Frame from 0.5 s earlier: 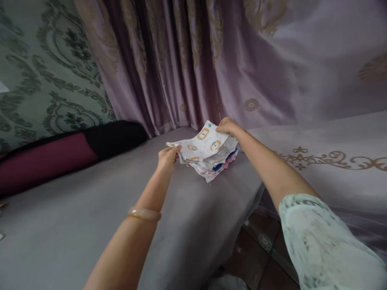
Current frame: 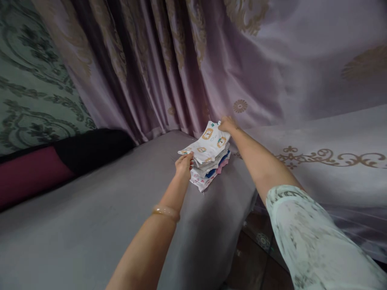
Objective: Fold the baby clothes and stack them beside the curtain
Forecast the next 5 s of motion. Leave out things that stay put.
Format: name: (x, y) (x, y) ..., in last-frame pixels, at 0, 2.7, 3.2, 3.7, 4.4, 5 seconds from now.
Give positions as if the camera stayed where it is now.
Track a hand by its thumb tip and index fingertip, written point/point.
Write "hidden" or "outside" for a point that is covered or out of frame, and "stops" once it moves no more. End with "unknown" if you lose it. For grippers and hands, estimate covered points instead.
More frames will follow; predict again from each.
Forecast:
folded white lion-print baby garment: (207, 144) hidden hidden hidden hidden (61, 229)
white long-sleeved printed baby shirt: outside outside outside outside outside (42, 234)
left hand: (194, 151)/(191, 156) outside unknown

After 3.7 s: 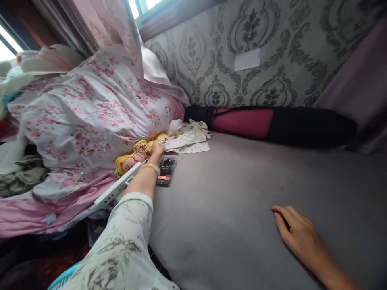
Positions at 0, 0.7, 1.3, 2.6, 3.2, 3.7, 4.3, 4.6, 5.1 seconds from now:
white long-sleeved printed baby shirt: (187, 143) (199, 140) (237, 166) (296, 215) (286, 215) stops
left hand: (164, 149)/(162, 145) (196, 122)/(196, 123) (249, 131)/(244, 136) (300, 192)/(294, 192) (288, 189)/(276, 192) (242, 187)/(238, 189) (244, 201)/(242, 185) (246, 197)/(241, 192) (240, 180)/(242, 181)
right hand: (276, 216)/(272, 211) (276, 211)/(269, 210) (263, 166)/(258, 166) (325, 211)/(316, 206) (301, 196)/(294, 199) (305, 199)/(297, 201) (316, 202)/(307, 203) (318, 202)/(307, 204) (330, 219)/(316, 216)

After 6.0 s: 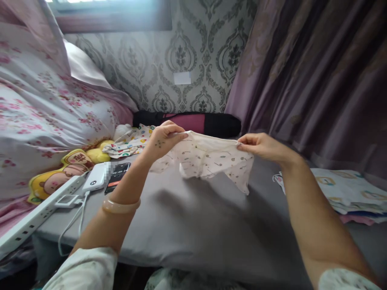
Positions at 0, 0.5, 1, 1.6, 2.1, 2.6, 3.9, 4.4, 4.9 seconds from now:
white long-sleeved printed baby shirt: (207, 157) (212, 149) (209, 152) (206, 149) (204, 174) (204, 191) (201, 172) (203, 169) (198, 166)
left hand: (186, 135)/(185, 135) (188, 126)/(185, 128) (189, 118)/(189, 123) (187, 120)/(187, 123) (182, 129)/(182, 131) (190, 159)/(188, 161) (198, 156)/(194, 151) (198, 156)/(194, 150) (219, 159)/(223, 157)
right hand: (237, 148)/(234, 147) (239, 134)/(237, 135) (241, 128)/(236, 134) (237, 120)/(236, 129) (237, 135)/(236, 140) (221, 162)/(221, 165) (206, 156)/(210, 151) (227, 151)/(227, 153) (241, 176)/(239, 170)

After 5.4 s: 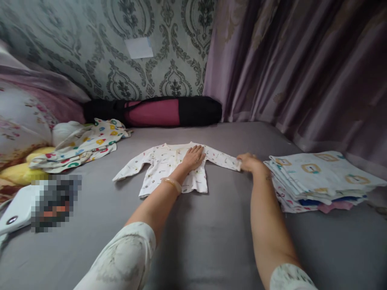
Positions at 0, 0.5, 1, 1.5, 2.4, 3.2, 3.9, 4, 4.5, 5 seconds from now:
white long-sleeved printed baby shirt: (175, 166) (175, 165) (175, 164) (175, 167) (178, 168) (179, 167) (179, 168) (179, 167) (175, 167) (184, 165)
left hand: (204, 154)/(203, 147) (205, 155)/(205, 147) (212, 159)/(205, 147) (197, 158)/(196, 156) (212, 188)/(211, 191) (208, 190)/(206, 177) (222, 214)/(219, 192) (225, 223)/(224, 201) (120, 164)/(126, 165) (135, 163)/(132, 161)
right hand: (242, 165)/(236, 159) (237, 158)/(236, 158) (242, 154)/(241, 154) (209, 150)/(207, 146) (204, 144)/(204, 145) (231, 150)/(233, 151) (185, 157)/(189, 149) (186, 158)/(190, 150) (183, 153)/(186, 149) (155, 152)/(152, 150)

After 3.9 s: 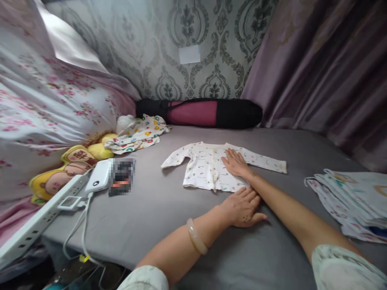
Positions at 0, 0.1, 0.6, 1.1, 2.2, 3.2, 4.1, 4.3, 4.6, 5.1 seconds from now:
left hand: (269, 220)/(263, 197) (274, 229)/(269, 208) (169, 155)/(171, 156) (177, 156)/(173, 154) (160, 149)/(159, 148) (189, 179)/(184, 184) (187, 175)/(183, 174) (183, 164)/(182, 168) (189, 160)/(187, 162) (204, 177)/(203, 175)
right hand: (222, 158)/(225, 150) (223, 158)/(225, 151) (220, 153)/(221, 150) (193, 149)/(190, 146) (185, 153)/(188, 147) (245, 183)/(247, 185) (246, 186)/(242, 179) (246, 186)/(243, 178) (245, 186)/(242, 178) (227, 185)/(222, 179)

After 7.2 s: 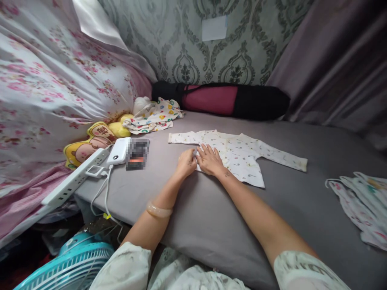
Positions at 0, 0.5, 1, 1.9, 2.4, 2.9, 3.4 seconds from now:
left hand: (193, 158)/(196, 152) (215, 169)/(211, 157) (235, 186)/(237, 178) (226, 170)/(224, 159) (218, 168)/(213, 156) (214, 166)/(209, 157) (197, 174)/(193, 161)
right hand: (197, 156)/(197, 147) (221, 163)/(224, 153) (264, 155)/(258, 151) (256, 154)/(254, 145) (235, 159)/(239, 150) (221, 166)/(222, 154) (219, 169)/(217, 158)

